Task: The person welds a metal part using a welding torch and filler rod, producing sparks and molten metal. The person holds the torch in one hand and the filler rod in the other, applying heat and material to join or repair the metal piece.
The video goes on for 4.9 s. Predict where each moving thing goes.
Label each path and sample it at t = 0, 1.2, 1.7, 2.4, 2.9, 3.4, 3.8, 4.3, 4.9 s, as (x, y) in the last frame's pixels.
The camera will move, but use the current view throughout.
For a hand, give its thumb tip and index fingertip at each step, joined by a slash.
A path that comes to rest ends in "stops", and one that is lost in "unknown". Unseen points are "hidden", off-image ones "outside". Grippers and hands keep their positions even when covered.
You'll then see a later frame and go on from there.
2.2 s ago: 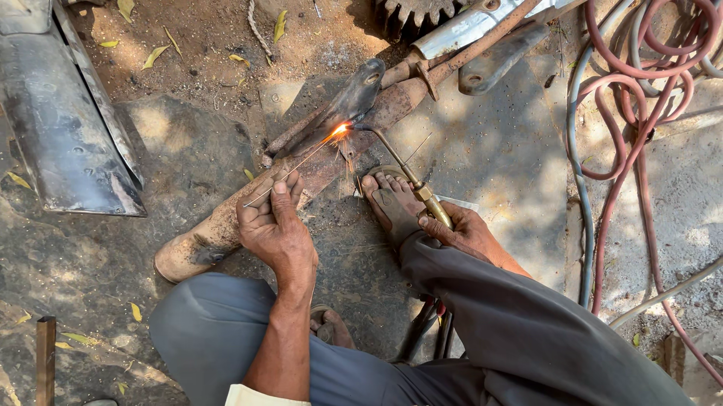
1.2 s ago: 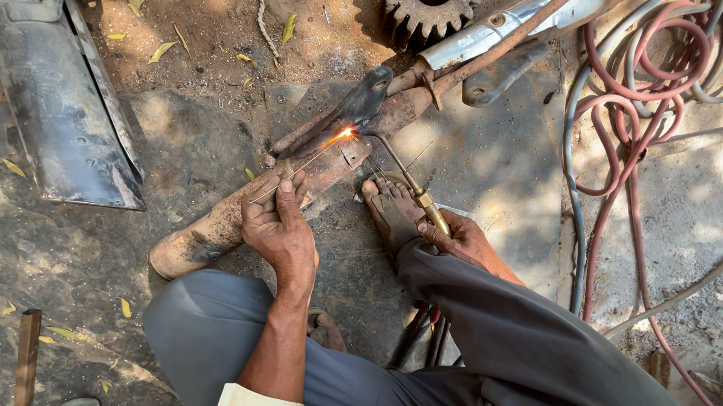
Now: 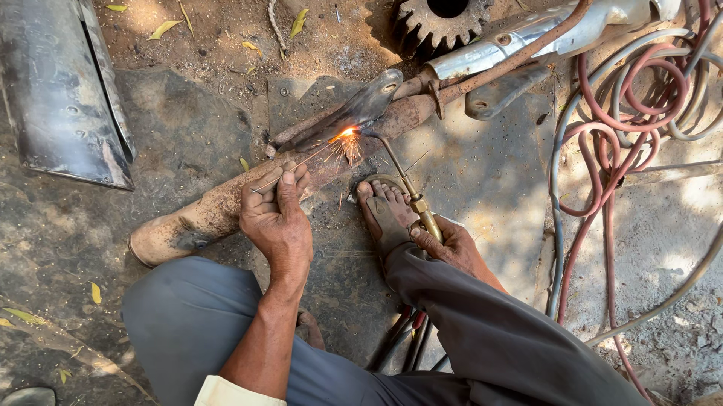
brass gas welding torch: (418, 204) (443, 202) (431, 194) (429, 194) (431, 199) (432, 195) stops
thin filler rod: (297, 166) (306, 166) (314, 182) (304, 177) (309, 169) (306, 168) (304, 167) stops
left hand: (288, 177)/(285, 172) (292, 176)/(288, 173) (300, 197)/(296, 195) (290, 182)/(288, 176) (288, 177)/(288, 174) (285, 176)/(283, 171) stops
right hand: (414, 231)/(416, 240) (437, 234)/(436, 231) (425, 221)/(428, 217) stops

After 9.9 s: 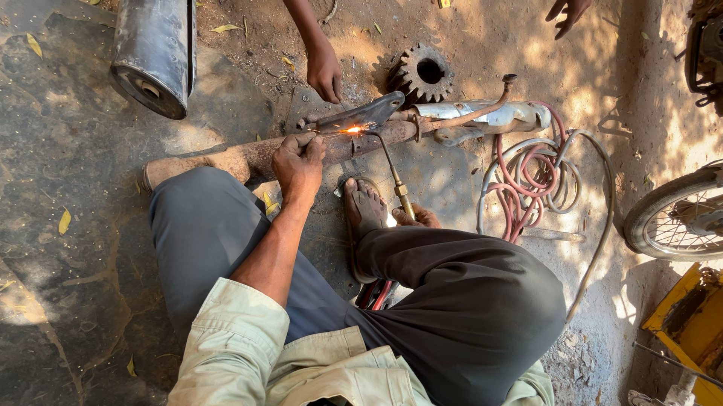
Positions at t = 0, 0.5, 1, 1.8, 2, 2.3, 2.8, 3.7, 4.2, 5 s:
brass gas welding torch: (401, 191) (423, 180) (428, 172) (419, 174) (421, 174) (420, 174) (420, 173) (417, 175) (417, 174) (410, 191)
right hand: (397, 213)/(397, 216) (418, 203)/(418, 208) (428, 192)/(433, 199) (421, 194)/(428, 203) (422, 195)/(428, 204) (421, 195)/(430, 205) (421, 193)/(425, 201) (418, 195)/(423, 203) (418, 194)/(423, 201) (402, 209)/(399, 212)

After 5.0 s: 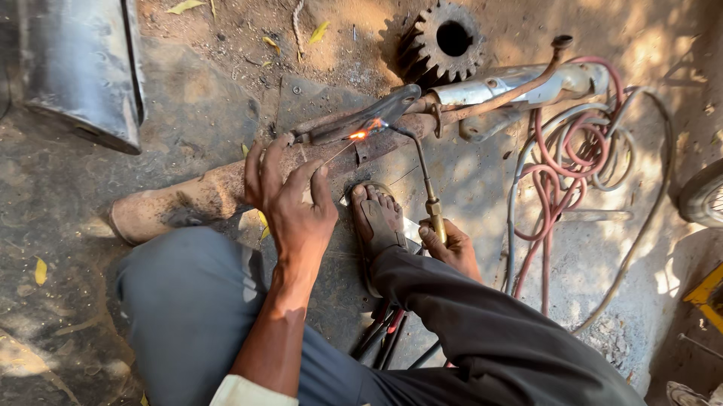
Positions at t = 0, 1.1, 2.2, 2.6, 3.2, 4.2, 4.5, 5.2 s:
brass gas welding torch: (433, 206) (417, 205) (416, 204) (416, 206) stops
right hand: (423, 230)/(419, 229) (413, 229)/(415, 236) (413, 229)/(410, 234) (413, 229)/(409, 236) stops

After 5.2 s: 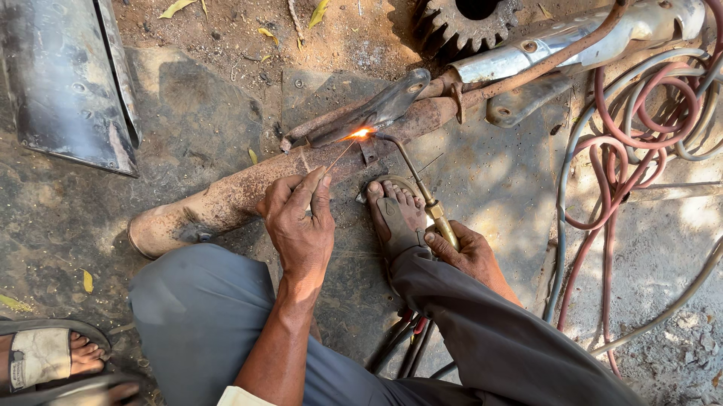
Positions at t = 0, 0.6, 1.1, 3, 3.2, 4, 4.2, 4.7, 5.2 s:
brass gas welding torch: (434, 210) (433, 208) (451, 205) (439, 210) (495, 201) (478, 192) (503, 195) (586, 203) (475, 230)
thin filler rod: (334, 164) (334, 164) (336, 161) hidden hidden outside (23, 239) (291, 213) (380, 205)
thin filler rod: hidden hidden hidden hidden hidden outside outside (226, 227) (324, 234)
right hand: (429, 237)/(427, 238) (429, 235)/(426, 237) (438, 230)/(433, 224) (431, 228)/(425, 218) (471, 220)/(462, 215) (459, 209)/(454, 203) (481, 215)/(475, 209) (546, 226)/(540, 214) (467, 256)/(468, 255)

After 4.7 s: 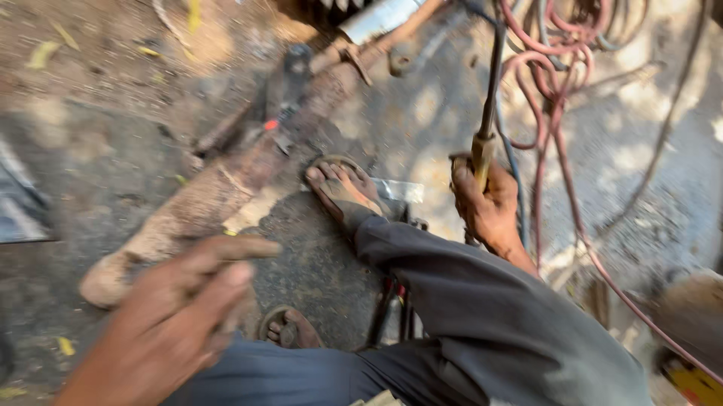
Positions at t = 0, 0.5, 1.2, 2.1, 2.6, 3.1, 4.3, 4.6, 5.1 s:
brass gas welding torch: (483, 140) (407, 200) (404, 193) (402, 194) (403, 193) (419, 177) (417, 190) (389, 210) (388, 217)
thin filler rod: (204, 243) (309, 209) (309, 203) (305, 203) (305, 201) (166, 207) hidden hidden (119, 394)
thin filler rod: (154, 283) (273, 253) (271, 250) (273, 254) (273, 253) (100, 115) (107, 167) stops
left hand: (241, 277)/(261, 258) (302, 266)/(315, 255) (300, 267)/(314, 254) (300, 270)/(315, 255) (299, 271)/(316, 255) (149, 147)/(147, 152) (65, 228)/(63, 216) (80, 261)/(89, 247) (178, 319)/(164, 318)
right hand: (459, 173)/(453, 165) (407, 225)/(412, 224) (402, 219)/(406, 219) (401, 220)/(406, 222) (401, 219)/(409, 222) (412, 207)/(412, 206) (412, 218)/(408, 217) (402, 237)/(404, 239) (394, 239)/(404, 245)

